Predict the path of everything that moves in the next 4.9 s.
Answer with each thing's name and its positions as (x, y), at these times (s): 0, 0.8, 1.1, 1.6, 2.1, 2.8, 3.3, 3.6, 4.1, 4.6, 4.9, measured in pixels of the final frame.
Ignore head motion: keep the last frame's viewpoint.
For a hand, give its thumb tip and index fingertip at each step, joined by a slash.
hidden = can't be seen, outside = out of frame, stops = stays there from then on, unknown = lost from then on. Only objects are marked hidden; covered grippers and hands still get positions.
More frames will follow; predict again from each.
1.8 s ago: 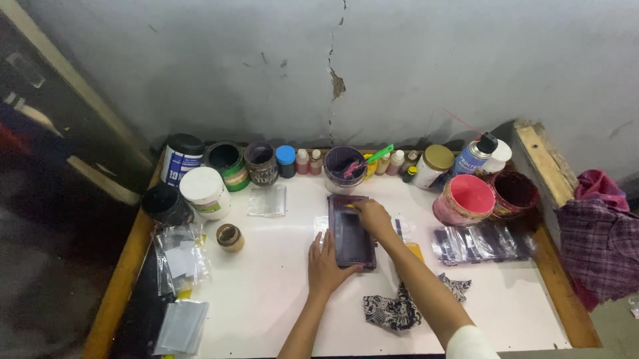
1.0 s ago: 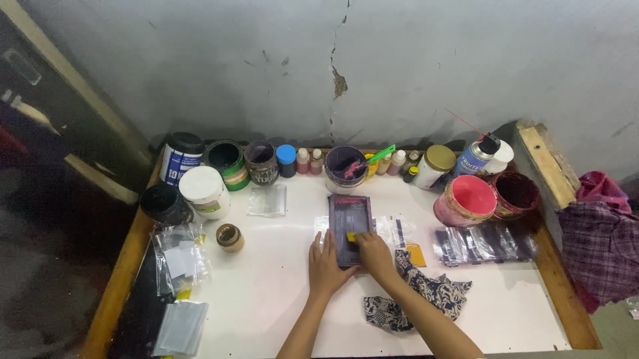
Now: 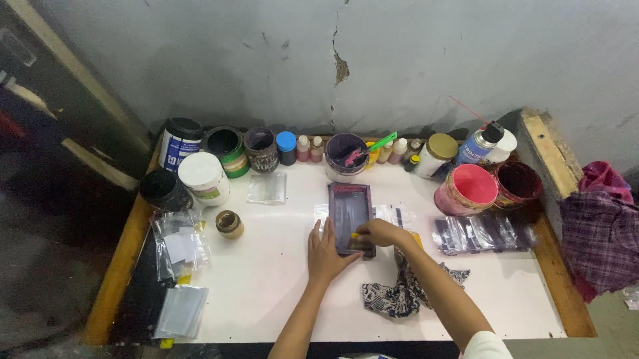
small yellow squeegee: (357, 235) (347, 211) (347, 225) (350, 241) (343, 196) (344, 225) (344, 236) (343, 238) (343, 236) (347, 208) (342, 196)
left hand: (362, 257)/(331, 220) (361, 257)/(332, 221) (360, 254)/(332, 220) (359, 255)/(331, 220) (362, 254)/(330, 218) (355, 255)/(331, 219) (358, 256)/(330, 218) (345, 262)/(332, 209) (323, 233)/(334, 196) stops
right hand: (357, 238)/(356, 236) (351, 213)/(347, 210) (354, 229)/(347, 226) (352, 260)/(351, 241) (348, 199)/(338, 194) (351, 234)/(343, 221) (351, 250)/(343, 233) (347, 250)/(341, 236) (353, 240)/(342, 234) (351, 210)/(345, 208) (347, 197)/(340, 195)

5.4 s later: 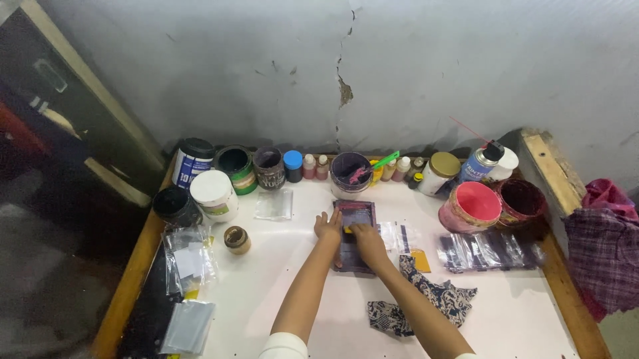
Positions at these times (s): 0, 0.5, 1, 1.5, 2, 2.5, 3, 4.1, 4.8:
small yellow squeegee: (349, 229) (349, 252) (353, 252) (356, 217) (358, 249) (355, 259) (360, 253) (350, 226) (350, 256)
left hand: (329, 248)/(341, 214) (330, 242)/(340, 214) (328, 241)/(339, 215) (328, 240)/(340, 214) (330, 240)/(342, 213) (329, 235)/(339, 214) (333, 235)/(339, 215) (330, 236)/(341, 212) (329, 239)/(340, 213)
right hand: (357, 231)/(349, 228) (359, 255)/(349, 249) (362, 261)/(353, 260) (363, 221)/(355, 217) (369, 254)/(360, 250) (362, 265)/(356, 264) (362, 259)/(357, 253) (357, 230)/(351, 223) (361, 262)/(351, 256)

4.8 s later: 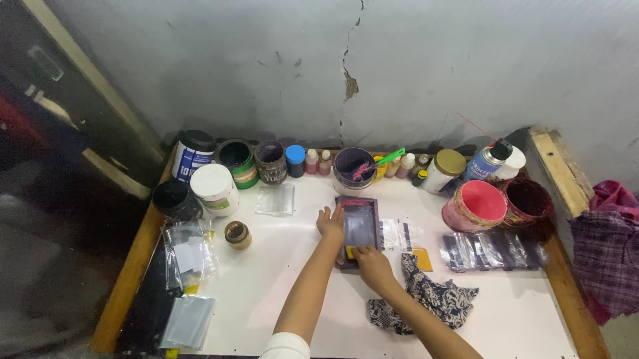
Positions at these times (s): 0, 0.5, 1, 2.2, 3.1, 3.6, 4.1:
small yellow squeegee: (351, 253) (352, 214) (350, 232) (355, 206) (354, 250) (359, 220) (352, 211)
right hand: (363, 259)/(353, 253) (363, 219)/(350, 214) (360, 234)/(348, 231) (361, 209)/(355, 206) (364, 254)/(354, 249) (360, 222)/(357, 219) (357, 213)/(352, 213)

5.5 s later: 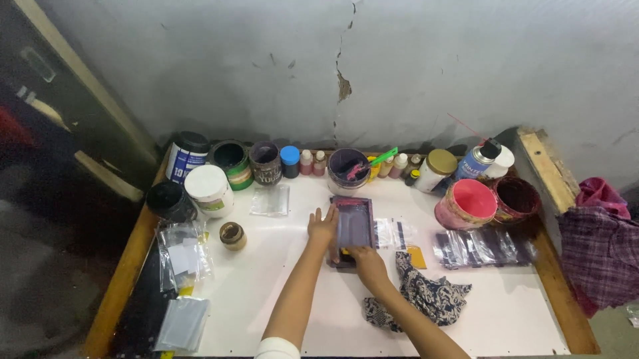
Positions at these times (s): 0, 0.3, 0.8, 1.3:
small yellow squeegee: (346, 251) (347, 251) (348, 246) (350, 213)
left hand: (328, 241)/(338, 210) (353, 274)/(333, 226) (358, 268)/(335, 230) (362, 269)/(334, 230)
right hand: (357, 257)/(348, 251) (349, 264)/(345, 251) (349, 271)/(348, 253) (357, 215)/(348, 211)

